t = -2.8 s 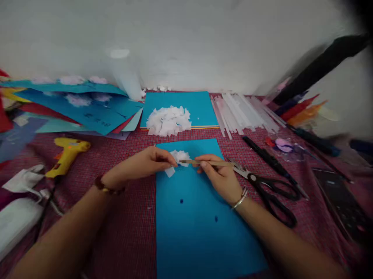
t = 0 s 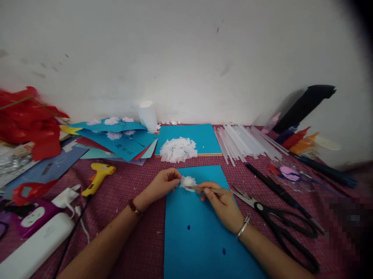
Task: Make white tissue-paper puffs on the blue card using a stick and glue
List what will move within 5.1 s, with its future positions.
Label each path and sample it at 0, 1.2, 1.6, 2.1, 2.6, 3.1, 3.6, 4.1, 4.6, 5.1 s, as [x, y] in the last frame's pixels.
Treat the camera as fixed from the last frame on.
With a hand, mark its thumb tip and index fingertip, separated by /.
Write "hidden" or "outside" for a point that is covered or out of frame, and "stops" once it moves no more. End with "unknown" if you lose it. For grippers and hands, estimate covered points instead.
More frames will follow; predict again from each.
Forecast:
wooden stick: [209, 190] [222, 187] [218, 202] [219, 204] [223, 192] [218, 188] [218, 185] [212, 184] [214, 183] [223, 187]
thin stack of white tissue squares: hidden [172, 178] [176, 202] [167, 199] stops
white tissue square: hidden hidden hidden hidden [174, 166] [171, 177] [173, 180] [172, 179] [188, 195] [190, 192]
left hand: [180, 182]/[182, 182] [174, 178]/[167, 176] [182, 204]/[173, 201] [172, 198]/[172, 196] [178, 170]/[169, 170] [176, 179]/[172, 180] [177, 182]/[173, 182] [174, 181]/[171, 181] [187, 196]/[183, 192] [189, 188]/[187, 193]
right hand: [204, 187]/[198, 189] [221, 185]/[213, 183] [210, 198]/[202, 194] [213, 202]/[205, 198] [222, 189]/[209, 185] [213, 183]/[209, 188] [213, 181]/[209, 184] [207, 180]/[203, 184] [208, 179]/[205, 182] [217, 180]/[212, 185]

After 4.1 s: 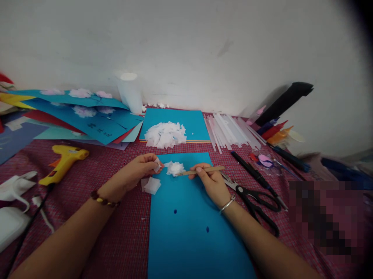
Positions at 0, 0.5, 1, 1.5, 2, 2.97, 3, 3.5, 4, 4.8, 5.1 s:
wooden stick: [201, 170] [203, 169] [211, 172] [211, 175] [209, 176] [214, 175] [214, 176] [208, 179] [211, 176] [205, 180] [207, 179]
white tissue square: [159, 166] [176, 181] [177, 179] [171, 191] [179, 179] hidden hidden hidden hidden hidden hidden
white tissue square: hidden hidden hidden hidden hidden hidden hidden hidden [123, 186] [119, 171] [161, 157]
left hand: [162, 167]/[158, 168] [175, 182]/[171, 178] [176, 175]/[174, 179] [171, 186]/[169, 191] [173, 173]/[175, 176] [167, 168]/[169, 169] [167, 167]/[168, 169] [150, 177]/[147, 178] [126, 177]/[127, 180] [122, 171]/[111, 175] [165, 157]/[160, 159]
right hand: [196, 166]/[192, 170] [198, 165]/[193, 168] [206, 166]/[201, 171] [207, 170]/[202, 174] [203, 171]/[198, 175] [206, 173]/[199, 175] [208, 172]/[201, 174] [200, 176]/[194, 177] [205, 172]/[199, 175] [201, 177]/[194, 179] [200, 176]/[194, 177]

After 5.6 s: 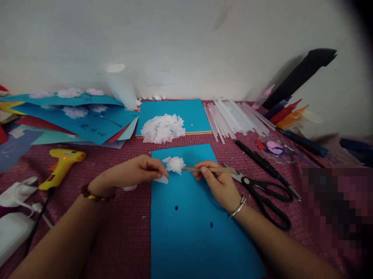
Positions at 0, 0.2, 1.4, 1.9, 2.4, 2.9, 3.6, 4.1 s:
wooden stick: [209, 169] [214, 171] [198, 178] [190, 182] [183, 198] [326, 147] [201, 171] [196, 170]
white tissue square: [161, 179] [163, 176] [171, 174] hidden hidden hidden hidden hidden
left hand: [163, 175]/[168, 177] [160, 176]/[160, 175] [171, 168]/[171, 169] [166, 163]/[170, 164] [169, 164]/[168, 166] [168, 157]/[165, 163] [166, 170]/[167, 173] [159, 165]/[158, 164]
right hand: [202, 167]/[195, 169] [208, 166]/[203, 170] [190, 177]/[182, 176] [186, 181]/[177, 181] [179, 198]/[175, 195] [328, 140]/[307, 122] [193, 170]/[187, 173] [191, 170]/[184, 170]

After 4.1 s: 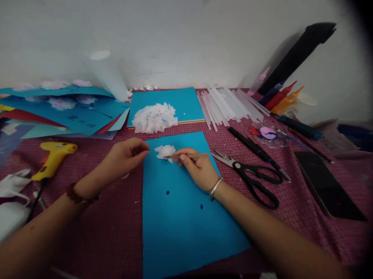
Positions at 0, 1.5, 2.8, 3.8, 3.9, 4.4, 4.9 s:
wooden stick: [186, 157] [197, 157] [199, 169] [211, 151] [201, 158] [198, 157] [197, 156]
white tissue square: hidden [153, 159] [173, 176] [149, 146] [152, 152] [154, 163] [159, 168]
white tissue square: hidden hidden [177, 173] [173, 185] stops
left hand: [150, 154]/[150, 152] [158, 161]/[154, 162] [169, 178]/[163, 190] [151, 143]/[145, 145] [155, 149]/[151, 151] [155, 159]/[154, 163] [156, 167]/[156, 169]
right hand: [182, 156]/[175, 157] [190, 155]/[184, 157] [186, 172]/[185, 171] [206, 145]/[194, 150] [190, 157]/[185, 160] stops

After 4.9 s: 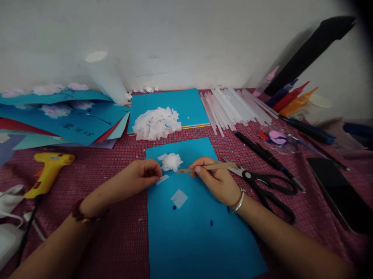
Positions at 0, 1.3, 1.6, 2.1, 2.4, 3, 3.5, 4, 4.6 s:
wooden stick: [205, 167] [206, 169] [203, 173] [192, 180] [205, 175] [202, 171] [200, 176] [200, 172] [206, 172]
white tissue square: [163, 179] [175, 172] [173, 173] [173, 172] [171, 172] [170, 172] [169, 172] hidden hidden
left hand: [159, 178]/[159, 181] [169, 173]/[172, 171] [166, 162]/[167, 161] [168, 163]/[167, 162] [163, 173]/[163, 173] [166, 174]/[168, 174] [159, 174]/[163, 176] [162, 174]/[167, 170] [168, 170]/[169, 174]
right hand: [196, 167]/[191, 170] [196, 169]/[190, 174] [192, 173]/[184, 175] [187, 182]/[177, 183] [196, 174]/[190, 179] [192, 171]/[183, 173] [191, 176]/[182, 180] [191, 173]/[183, 175] [197, 171]/[190, 175]

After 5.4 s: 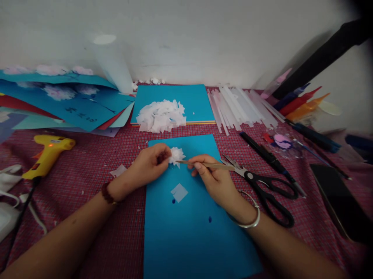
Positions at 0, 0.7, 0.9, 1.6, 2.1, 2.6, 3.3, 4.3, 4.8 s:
wooden stick: [206, 165] [210, 170] [205, 171] [207, 168] [210, 165] [211, 182] [203, 182] [206, 163] [204, 162]
white tissue square: [179, 193] [179, 193] [179, 193] [179, 193] [179, 193] [179, 192] [177, 184] [171, 165] [159, 164]
left hand: [168, 159]/[170, 159] [167, 158]/[167, 161] [166, 157]/[168, 160] [167, 157]/[168, 160] [175, 192]/[170, 189] [172, 190]/[172, 193] [176, 182]/[169, 180] [170, 166]/[174, 163] [157, 161]/[156, 163]
right hand: [196, 164]/[189, 164] [198, 168]/[189, 169] [193, 171]/[185, 172] [195, 167]/[188, 167] [203, 162]/[196, 164] [200, 180]/[191, 181] [192, 185]/[189, 184] [193, 162]/[185, 161] [194, 161]/[185, 161]

